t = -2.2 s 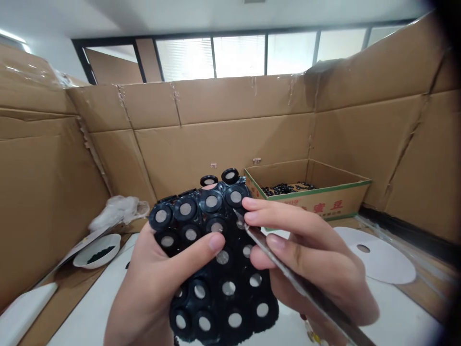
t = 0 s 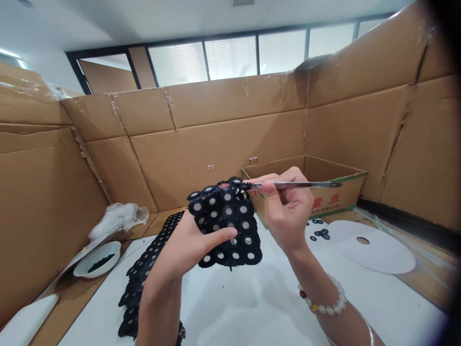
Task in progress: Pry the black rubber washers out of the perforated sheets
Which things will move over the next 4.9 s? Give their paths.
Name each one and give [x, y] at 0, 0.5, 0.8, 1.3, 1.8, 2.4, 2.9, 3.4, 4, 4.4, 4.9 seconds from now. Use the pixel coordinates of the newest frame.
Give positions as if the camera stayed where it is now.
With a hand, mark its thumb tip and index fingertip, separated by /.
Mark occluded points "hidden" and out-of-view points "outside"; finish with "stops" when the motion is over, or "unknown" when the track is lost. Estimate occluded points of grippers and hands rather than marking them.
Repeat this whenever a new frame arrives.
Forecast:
black rubber washer sheet: [225, 221] [211, 220] [208, 206] [210, 208] [208, 217] [214, 214] [213, 218] [205, 213] [205, 204] [216, 201] [223, 201]
flat metal prying blade: [294, 185] [269, 237] [249, 243] [249, 230] [255, 271] [262, 281] [315, 266] [283, 269] [271, 241] [251, 217] [283, 189]
left hand: [237, 226]/[225, 200] [226, 212]/[215, 194] [223, 211]/[211, 195] [230, 206]/[222, 196] [227, 221]/[215, 206] [234, 221]/[218, 204] [237, 229]/[223, 211] [216, 208]/[202, 192] [225, 208]/[210, 193] [234, 205]/[221, 185] [236, 202]/[215, 180]
right hand: [264, 178]/[267, 188] [236, 212]/[240, 227] [228, 209]/[228, 227] [236, 207]/[228, 214] [230, 220]/[230, 233] [241, 229]/[244, 251] [258, 219]/[260, 233] [253, 215]/[248, 235] [246, 208]/[245, 227] [242, 197]/[243, 213] [263, 182]/[253, 192]

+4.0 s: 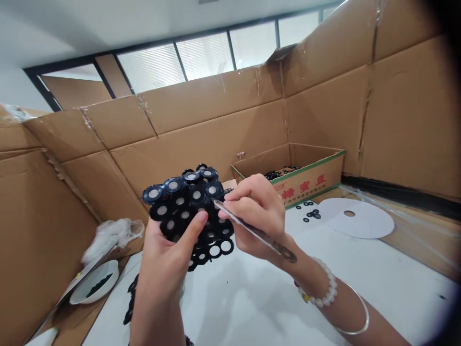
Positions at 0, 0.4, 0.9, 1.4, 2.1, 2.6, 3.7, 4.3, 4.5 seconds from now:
black rubber washer sheet: [190, 207] [201, 202] [209, 201] [205, 204] [194, 214] [199, 216] [200, 207] [187, 211] [185, 211]
flat metal prying blade: [255, 231] [237, 212] [263, 179] [271, 189] [245, 231] [259, 229] [267, 263] [274, 264] [271, 261]
left hand: [210, 207]/[195, 195] [219, 202]/[204, 186] [222, 200]/[198, 181] [225, 215]/[202, 190] [215, 222]/[198, 206] [222, 233]/[206, 197] [219, 222]/[218, 211] [205, 215]/[190, 187] [203, 212]/[197, 189]
right hand: [228, 203]/[230, 221] [226, 194]/[229, 209] [244, 176]/[235, 187] [242, 189]/[243, 200] [220, 209]/[222, 227] [225, 216]/[220, 227] [231, 209]/[232, 231] [232, 217]/[235, 230] [231, 214]/[233, 228]

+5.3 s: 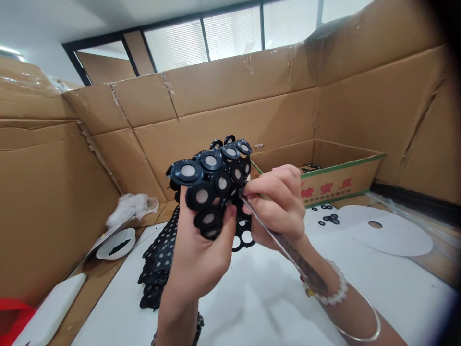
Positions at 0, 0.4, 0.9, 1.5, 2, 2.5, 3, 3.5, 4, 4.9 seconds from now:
black rubber washer sheet: [215, 183] [220, 180] [222, 182] [222, 190] [209, 193] [201, 191] [197, 188] [197, 195] [212, 189] [210, 197]
flat metal prying blade: [282, 242] [275, 220] [309, 182] [352, 176] [306, 211] [270, 230] [252, 243] [255, 236] [257, 231] [287, 231]
left hand: [236, 206]/[228, 200] [242, 198]/[237, 195] [246, 197]/[236, 177] [240, 194]/[226, 181] [223, 191]/[215, 172] [218, 191]/[210, 173] [220, 201]/[200, 169] [218, 210]/[197, 178] [226, 205]/[226, 196] [232, 207]/[230, 198]
right hand: [254, 198]/[257, 218] [250, 187]/[251, 205] [279, 174]/[276, 184] [278, 173]/[279, 188] [244, 202]/[245, 201] [234, 204]/[237, 215] [228, 209]/[233, 231] unknown

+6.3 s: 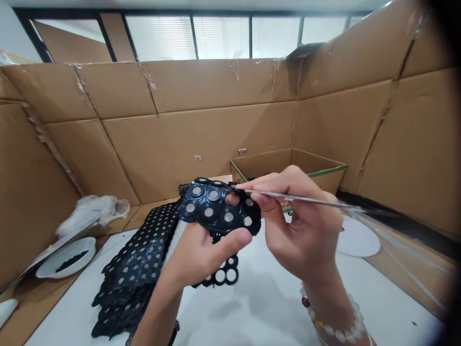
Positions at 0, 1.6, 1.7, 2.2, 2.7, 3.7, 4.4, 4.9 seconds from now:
black rubber washer sheet: [218, 210] [175, 204] [172, 204] [168, 202] [167, 201] [180, 202] [182, 205] [177, 202]
flat metal prying blade: [310, 200] [287, 257] [287, 264] [263, 287] [243, 258] [306, 256] [291, 278] [244, 260]
left hand: [243, 224]/[245, 204] [180, 228]/[203, 229] [185, 228]/[199, 219] [191, 220]/[185, 197] [197, 213]/[206, 193] [188, 219]/[196, 212] [192, 222]/[195, 204] [196, 217]/[194, 205]
right hand: [259, 192]/[251, 207] [235, 227]/[240, 240] [234, 227]/[235, 243] [218, 241]/[219, 264] [218, 224]/[211, 245] [243, 244]/[262, 260] [223, 239]/[237, 256] [217, 221]/[221, 247]

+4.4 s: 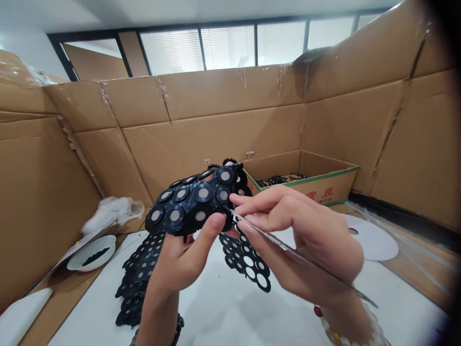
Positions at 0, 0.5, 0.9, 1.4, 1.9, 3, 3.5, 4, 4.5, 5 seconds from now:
black rubber washer sheet: [202, 202] [197, 200] [205, 196] [214, 194] [228, 189] [239, 190] [243, 200] [224, 195] [195, 199] [198, 203]
flat metal prying blade: [303, 258] [261, 246] [271, 209] [261, 216] [304, 178] [282, 157] [281, 158] [319, 180] [244, 234] [245, 236]
left hand: [211, 217]/[213, 201] [213, 213]/[211, 202] [227, 203]/[236, 200] [230, 188]/[237, 203] [254, 186]/[263, 190] [232, 180]/[248, 187] [223, 174]/[263, 189] [242, 188]/[247, 189] [214, 187]/[214, 182] [216, 194]/[220, 187]
right hand: [242, 228]/[255, 241] [235, 214]/[241, 235] [232, 200]/[244, 212] [231, 194]/[234, 193] [265, 172]/[263, 177] [258, 159]/[267, 167] [264, 160]/[272, 166] [268, 171]/[267, 177] [225, 205]/[221, 214] [227, 202]/[224, 212]

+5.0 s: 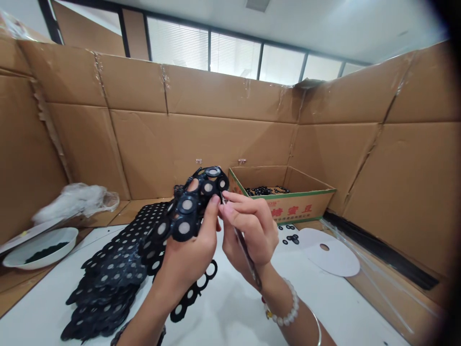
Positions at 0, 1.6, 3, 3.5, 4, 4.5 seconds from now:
black rubber washer sheet: [194, 204] [207, 198] [220, 202] [237, 207] [252, 211] hidden
flat metal prying blade: [242, 244] [256, 242] [311, 183] [312, 183] [318, 180] [325, 187]
left hand: [215, 197]/[219, 191] [226, 200]/[231, 202] [241, 204]/[246, 206] [236, 195]/[251, 197] [238, 204]/[258, 211] unknown
right hand: [226, 207]/[223, 217] [238, 206]/[234, 207] [274, 176]/[275, 180] [276, 175]/[278, 176] [281, 172]/[281, 175] [280, 177]/[280, 182]

